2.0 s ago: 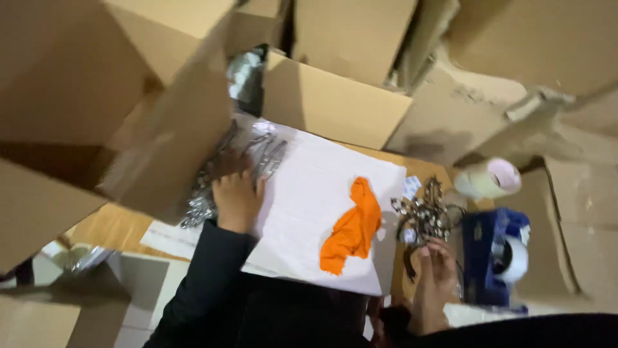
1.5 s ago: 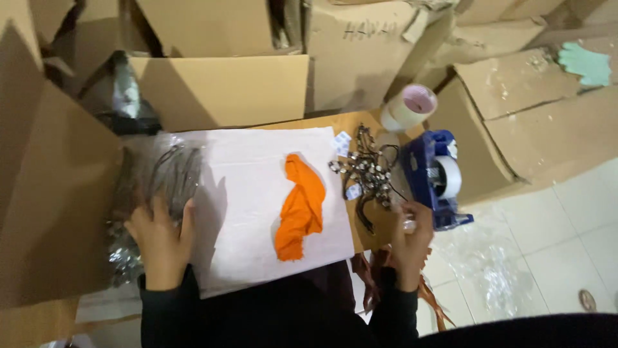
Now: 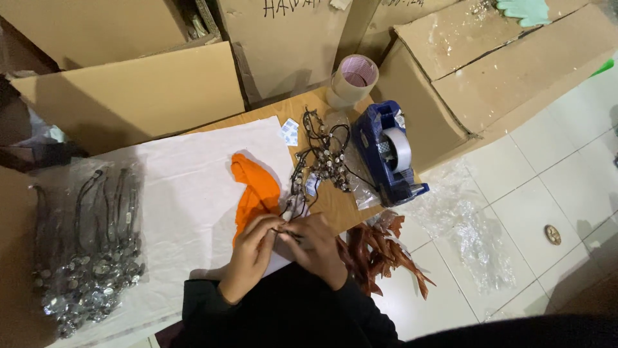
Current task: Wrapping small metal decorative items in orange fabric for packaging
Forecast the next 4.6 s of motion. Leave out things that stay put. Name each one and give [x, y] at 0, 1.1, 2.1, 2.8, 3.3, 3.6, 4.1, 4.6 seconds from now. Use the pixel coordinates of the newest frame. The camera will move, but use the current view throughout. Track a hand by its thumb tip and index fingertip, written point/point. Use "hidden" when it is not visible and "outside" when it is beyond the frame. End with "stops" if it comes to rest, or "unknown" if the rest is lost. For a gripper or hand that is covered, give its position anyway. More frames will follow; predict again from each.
black cord necklace with metal beads: [286, 222] [205, 250] [269, 234] [225, 236] [223, 233] stops
tangled bunch of beaded cord necklaces: [321, 166] [319, 162] [325, 163] [317, 162] [310, 168] [310, 169] [311, 167] [306, 169]
left hand: [273, 230]/[284, 222] [180, 260]/[192, 251] [262, 255]/[284, 249] [207, 251]/[223, 242] [200, 248]/[217, 239] [198, 249]/[214, 239] [194, 251]/[211, 242] [193, 251]/[208, 242]
right hand: [282, 235]/[287, 228] [303, 189]/[301, 175] [271, 224]/[270, 211] [326, 168]/[319, 148] [308, 183]/[297, 159] [334, 169]/[325, 147] [350, 148]/[347, 136] [310, 166]/[315, 148]

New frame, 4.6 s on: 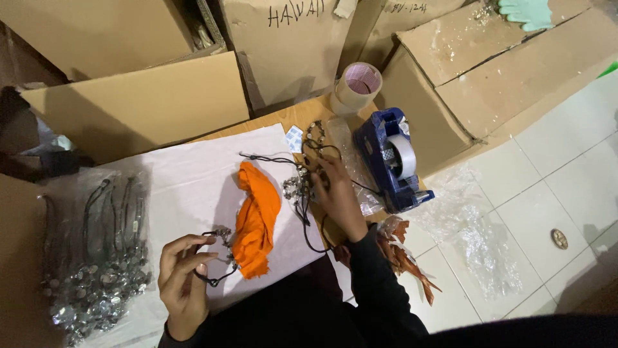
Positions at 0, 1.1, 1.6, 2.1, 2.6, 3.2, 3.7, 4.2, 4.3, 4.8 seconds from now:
black cord necklace with metal beads: [226, 246] [217, 249] [187, 254] [172, 267] [198, 257] [168, 260] [196, 263] [199, 267] stops
left hand: [199, 264]/[214, 254] [182, 275]/[199, 264] [158, 273]/[167, 261] [179, 254]/[177, 247] [204, 254]/[207, 252] [204, 260]/[207, 254] [192, 254]/[195, 253] [191, 260]/[195, 253] stops
right hand: [314, 175]/[318, 156] [345, 197]/[358, 183] [352, 220]/[363, 208] [404, 238]/[405, 238] [220, 270]/[223, 250] [227, 246]/[227, 236] [211, 251]/[208, 247] [215, 249]/[211, 248] [215, 247]/[211, 246] [204, 251]/[204, 250]

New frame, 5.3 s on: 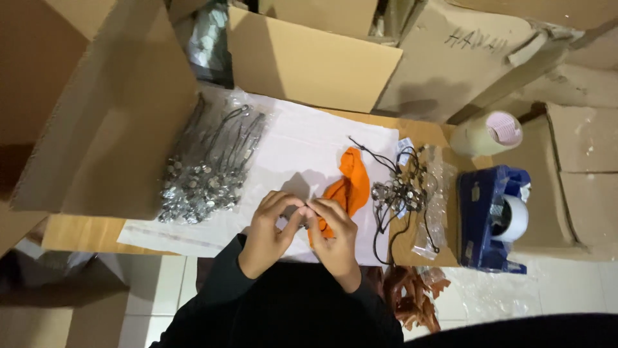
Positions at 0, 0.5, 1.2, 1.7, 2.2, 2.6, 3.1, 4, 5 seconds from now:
black cord necklace with metal beads: [302, 218] [305, 211] [294, 217] [291, 215] [291, 212] [294, 214] [301, 217] [309, 208] [311, 212]
left hand: [303, 208]/[304, 208] [302, 212]/[304, 214] [287, 207]/[287, 195] [279, 202]/[280, 195] [281, 199]/[284, 194] [286, 202]/[288, 195] [310, 209]/[311, 203] [309, 198]/[311, 194] [309, 206]/[309, 201]
right hand: [309, 210]/[306, 201] [303, 222]/[307, 204] [301, 245]/[303, 243] [276, 284]/[269, 283] [273, 289]/[263, 283] [275, 293]/[269, 291] [312, 211]/[315, 208] [320, 198]/[319, 196] [321, 202]/[317, 195]

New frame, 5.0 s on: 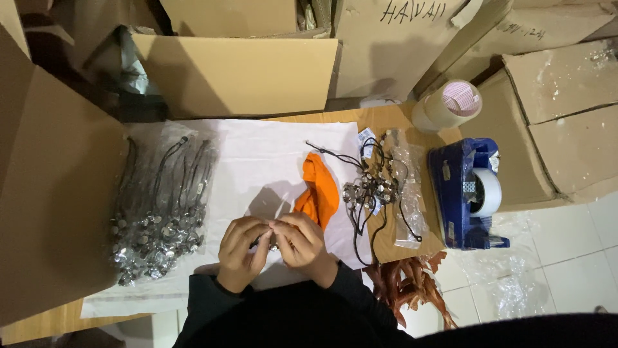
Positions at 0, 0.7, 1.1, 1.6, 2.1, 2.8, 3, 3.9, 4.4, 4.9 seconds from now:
black cord necklace with metal beads: [270, 240] [267, 241] [266, 243] [264, 239] [263, 239] [269, 243] [268, 244] [265, 247] [260, 245] [255, 246]
left hand: [267, 233]/[267, 228] [265, 231]/[257, 224] [263, 230]/[257, 230] [263, 231]/[248, 232] [265, 228]/[265, 221] [269, 231]/[270, 230] [265, 231]/[268, 227] [267, 233]/[268, 234] [259, 231]/[262, 231] [259, 232]/[260, 230]

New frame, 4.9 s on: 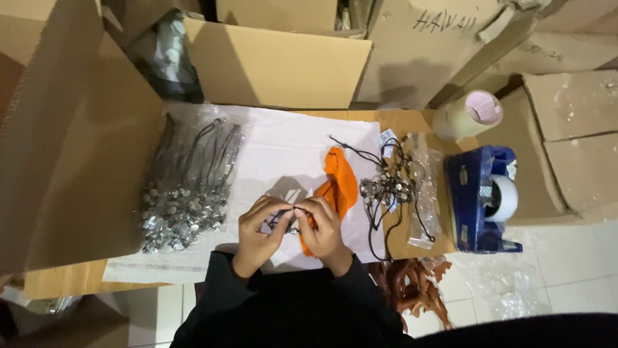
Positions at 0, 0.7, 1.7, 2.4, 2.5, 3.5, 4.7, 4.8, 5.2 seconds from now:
orange cloth: [336, 192] [336, 192] [336, 192] [336, 192] [336, 192] [336, 192] [326, 199] [331, 198] [370, 191]
black cord necklace with metal beads: [285, 223] [289, 223] [290, 223] [291, 225] [288, 224] [293, 217] [241, 227] [242, 227] [253, 228]
left hand: [291, 210]/[293, 207] [291, 210]/[294, 205] [290, 210]/[294, 209] [293, 213]/[294, 209] [285, 209]/[286, 206] [142, 214]/[129, 219] [302, 229]/[305, 217] [315, 237]/[319, 223] [333, 232]/[332, 225]
right hand: [298, 210]/[295, 205] [296, 214]/[297, 206] [301, 214]/[297, 209] [311, 216]/[307, 213] [319, 213]/[315, 210] [430, 211]/[441, 209] [340, 184]/[339, 180] [351, 179]/[352, 177] [395, 189]/[408, 185]

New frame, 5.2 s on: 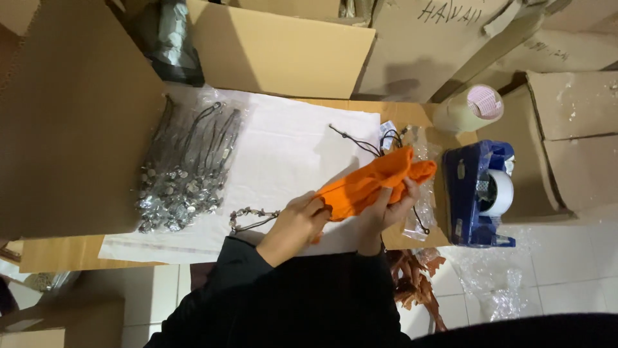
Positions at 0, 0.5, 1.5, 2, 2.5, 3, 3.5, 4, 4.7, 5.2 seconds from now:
orange cloth: [369, 184] [371, 202] [278, 208] [246, 214] [238, 216] [246, 214] [239, 218] [298, 205] [295, 209] [276, 224]
black cord necklace with metal beads: [251, 215] [245, 219] [221, 244] [206, 234] [208, 235] [212, 231] [211, 235] [231, 230] [224, 229] [241, 229]
left hand: [329, 221]/[329, 215] [290, 193]/[299, 201] [192, 242]/[209, 243] [200, 237]/[211, 239] [203, 234]/[208, 253] [205, 230]/[208, 254] [205, 234]/[210, 253] [226, 226]/[233, 236] [286, 227]/[286, 218] [214, 218]/[212, 217]
right hand: [393, 182]/[406, 178] [389, 196]/[402, 191] [257, 217]/[268, 200] [235, 226]/[235, 199] [229, 231]/[225, 218] [236, 227]/[246, 221] [233, 230]/[234, 225] [300, 204]/[307, 206] [292, 219]/[302, 220] [269, 237]/[273, 234]

